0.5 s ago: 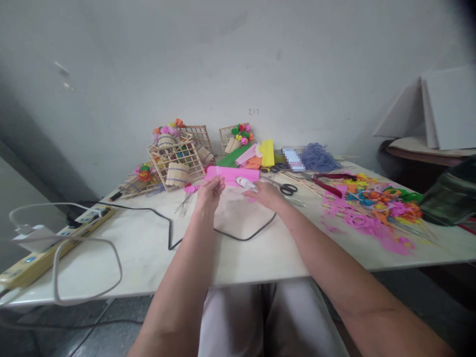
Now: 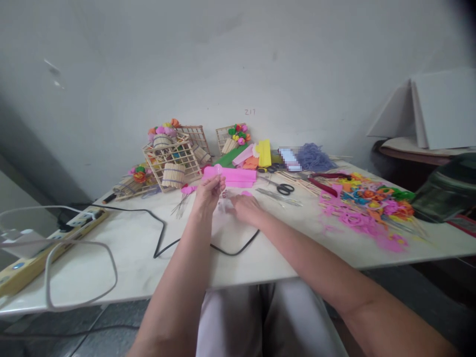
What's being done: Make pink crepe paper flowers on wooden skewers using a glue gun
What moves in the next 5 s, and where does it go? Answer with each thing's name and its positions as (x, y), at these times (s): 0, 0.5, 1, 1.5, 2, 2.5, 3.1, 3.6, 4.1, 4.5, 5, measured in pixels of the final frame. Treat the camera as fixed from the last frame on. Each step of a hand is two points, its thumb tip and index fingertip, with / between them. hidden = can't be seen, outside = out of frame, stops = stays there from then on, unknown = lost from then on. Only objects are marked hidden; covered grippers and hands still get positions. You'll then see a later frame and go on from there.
thin wooden skewer: (221, 184) (225, 187) (229, 187) (230, 188) (231, 188) (239, 190) (240, 190) stops
pink crepe paper petal: (248, 197) (247, 196) (246, 195) (247, 196) (249, 192) (246, 182) stops
left hand: (220, 178)/(221, 175) (226, 180)/(226, 179) (230, 183)/(232, 181) (230, 183)/(232, 182) (233, 184)/(233, 183) (242, 187)/(242, 187) (242, 186)/(242, 185) (242, 188)/(243, 189) stops
right hand: (228, 209)/(230, 202) (250, 194)/(253, 194) (249, 200)/(251, 200) (251, 199)/(253, 199) (251, 187)/(253, 187) (248, 184)/(246, 180) (246, 182)/(247, 185) (253, 175)/(254, 175) (249, 176)/(251, 177) stops

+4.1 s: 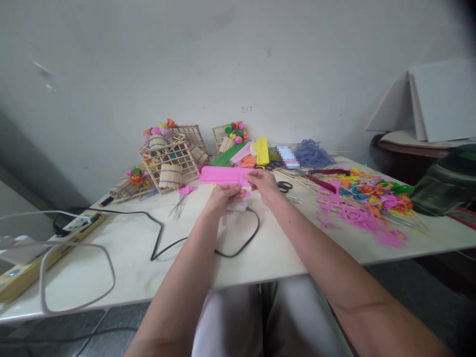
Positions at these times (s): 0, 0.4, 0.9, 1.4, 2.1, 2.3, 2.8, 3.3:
right hand: (246, 174)/(248, 176) (244, 175)/(248, 176) (244, 174)/(249, 175) (239, 179)/(242, 184) stops

